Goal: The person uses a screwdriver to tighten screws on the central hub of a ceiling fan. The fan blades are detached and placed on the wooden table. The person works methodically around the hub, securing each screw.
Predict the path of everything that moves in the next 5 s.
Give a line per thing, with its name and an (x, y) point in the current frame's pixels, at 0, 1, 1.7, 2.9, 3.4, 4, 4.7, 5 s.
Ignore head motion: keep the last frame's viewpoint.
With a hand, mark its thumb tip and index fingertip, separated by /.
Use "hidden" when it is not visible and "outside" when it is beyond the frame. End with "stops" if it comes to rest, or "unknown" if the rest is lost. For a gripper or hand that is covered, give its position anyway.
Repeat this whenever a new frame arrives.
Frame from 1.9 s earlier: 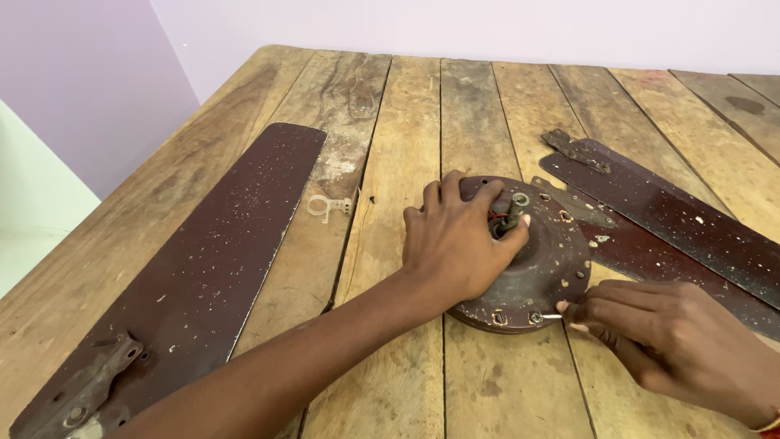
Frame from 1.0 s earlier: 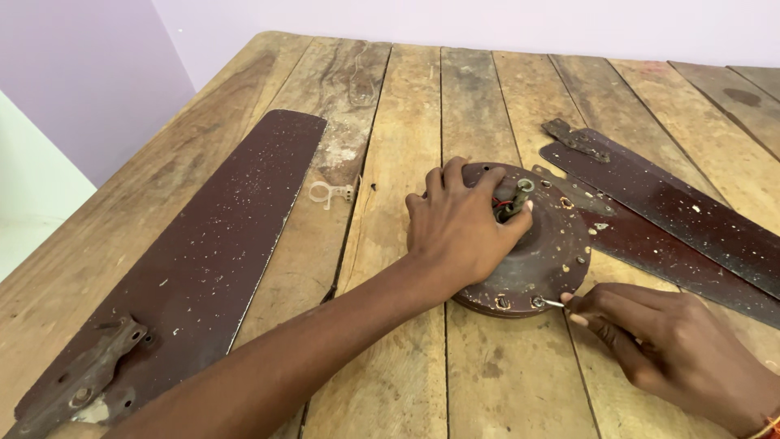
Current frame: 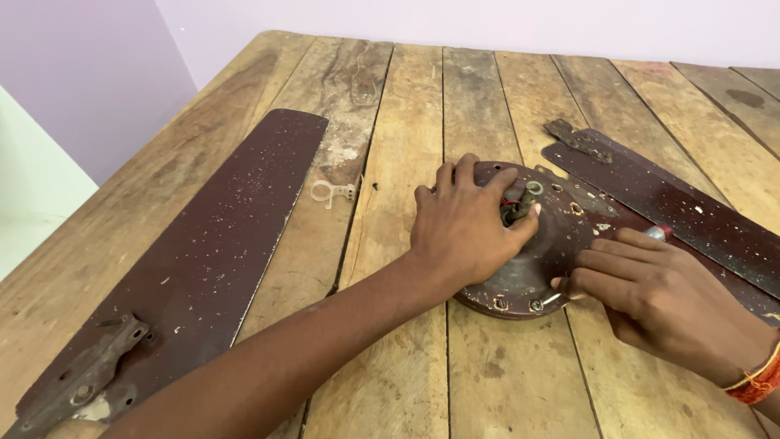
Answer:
round maroon ceiling fan motor hub: (524, 240) (526, 244) (523, 240) (529, 239) (526, 235) (517, 224) (522, 221) (522, 220)
screwdriver with clear handle and red cap: (590, 273) (586, 296) (586, 313) (625, 325) (628, 320) (642, 313) (643, 304) (638, 302)
left hand: (533, 218)/(507, 175) (535, 217)/(508, 175) (533, 219)/(503, 171) (536, 204)/(493, 170) (526, 214)/(481, 160) (561, 283)/(580, 249) (563, 292)/(589, 250) (558, 290)/(587, 253)
right hand: (605, 303)/(575, 281) (605, 306)/(570, 286) (597, 336)/(583, 308) (593, 326)/(597, 321) (589, 319)/(599, 316) (606, 304)/(611, 292) stops

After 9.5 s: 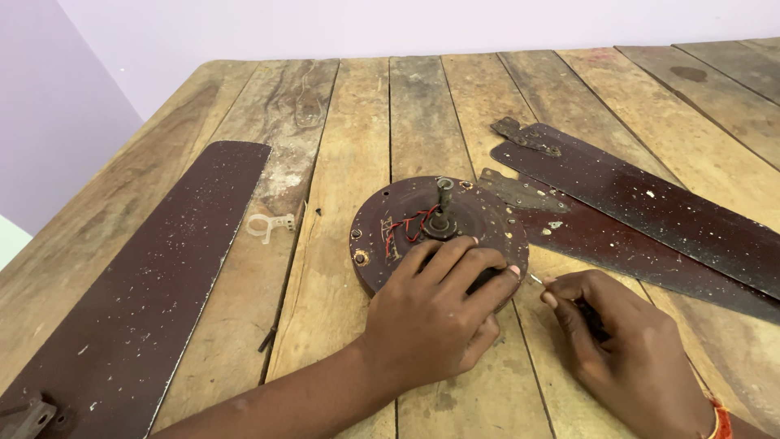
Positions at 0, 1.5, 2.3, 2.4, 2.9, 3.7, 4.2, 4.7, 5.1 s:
screwdriver with clear handle and red cap: (581, 309) (579, 311) (580, 308) (579, 309) (577, 311) (564, 307) (562, 308) (582, 307) (592, 301)
left hand: (487, 315)/(508, 275) (486, 316)/(508, 275) (487, 315)/(508, 274) (487, 314)/(507, 274) (486, 314)/(509, 273) (487, 315)/(509, 273) (488, 315)/(506, 276) (484, 311)/(506, 277) (472, 290)/(485, 293)
right hand: (550, 310)/(554, 290) (544, 315)/(550, 294) (544, 314)/(554, 292) (541, 311)/(553, 296) (542, 312)/(554, 295) (555, 322)/(552, 304) (543, 322)/(547, 305) (546, 305)/(557, 284) (557, 295)/(562, 280)

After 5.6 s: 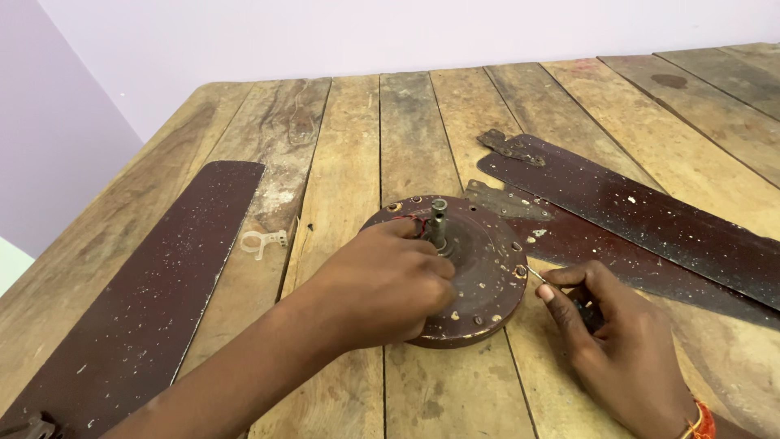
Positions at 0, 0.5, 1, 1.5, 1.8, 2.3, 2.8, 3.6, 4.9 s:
screwdriver with clear handle and red cap: (580, 304) (580, 300) (575, 303) (553, 309) (547, 316) (540, 321) (542, 325) (547, 330) (549, 328)
left hand: (413, 289)/(415, 311) (456, 316)/(491, 302) (457, 310)/(470, 315) (457, 308)/(472, 308) (446, 310)/(463, 309) (438, 314)/(457, 314) (473, 281)/(451, 223) (476, 301)/(456, 227) (472, 297)/(451, 222)
right hand: (543, 294)/(550, 287) (549, 290)/(552, 275) (547, 304)/(548, 289) (532, 334)/(533, 312) (532, 337)/(524, 315) (541, 339)/(530, 328) (530, 349)/(529, 336) (532, 361)/(527, 348) (530, 358)/(522, 343)

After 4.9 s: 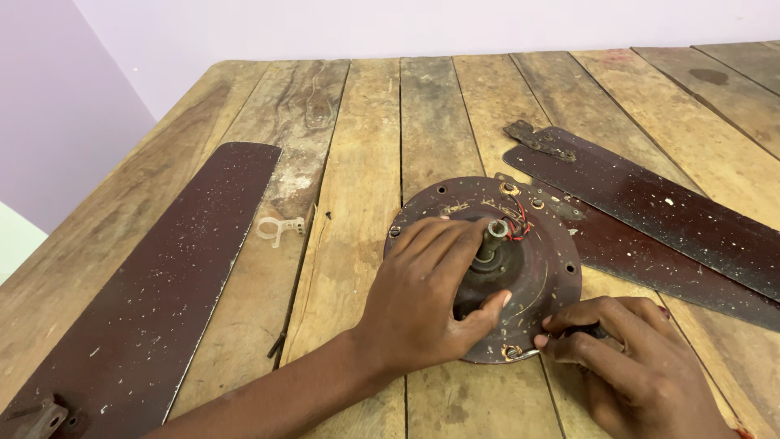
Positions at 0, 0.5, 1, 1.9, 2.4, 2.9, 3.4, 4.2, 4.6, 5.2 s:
screwdriver with clear handle and red cap: (578, 334) (578, 337) (578, 336) (576, 334) (576, 331) (581, 328) (577, 333) (573, 339) (571, 347) (576, 356)
left hand: (501, 299)/(482, 220) (506, 301)/(489, 224) (505, 302)/(486, 222) (496, 294)/(474, 218) (497, 292)/(471, 218) (494, 284)/(468, 210) (493, 279)/(469, 207) (489, 277)/(467, 201) (490, 278)/(466, 204) (489, 277)/(461, 206)
right hand: (555, 364)/(548, 348) (565, 372)/(547, 350) (560, 371)/(548, 350) (554, 360)/(544, 342) (550, 358)/(548, 344) (550, 359)/(545, 338) (557, 351)/(554, 336) (554, 345)/(548, 315) (551, 357)/(549, 342) (554, 359)/(557, 352)

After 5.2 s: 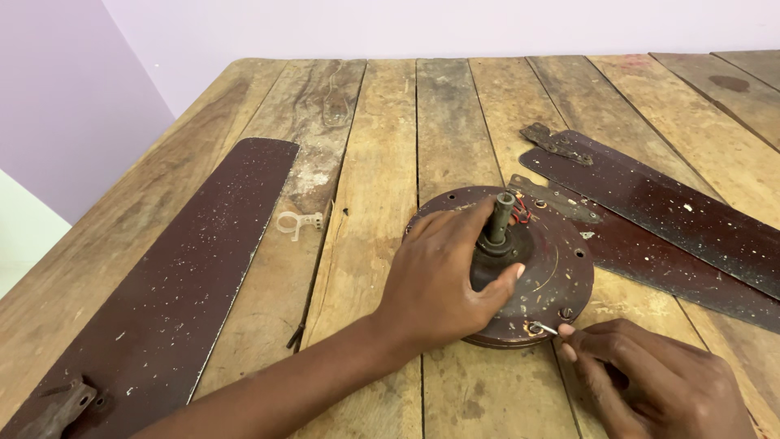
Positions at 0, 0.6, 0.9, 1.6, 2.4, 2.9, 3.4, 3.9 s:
screwdriver with clear handle and red cap: (597, 355) (606, 355) (598, 354) (584, 364) (654, 280) (592, 275) (574, 279) (573, 272)
left hand: (514, 272)/(487, 201) (516, 271)/(480, 201) (513, 271)/(480, 205) (514, 270)/(489, 198) (509, 271)/(488, 202) (509, 274)/(488, 202) (511, 273)/(496, 201) (572, 297)/(595, 225)
right hand: (575, 357)/(578, 350) (588, 354)/(593, 351) (586, 364)/(589, 357) (572, 369)/(565, 351) (630, 312)/(606, 305) (571, 305)/(561, 301) (564, 321)/(553, 298) (560, 324)/(555, 312)

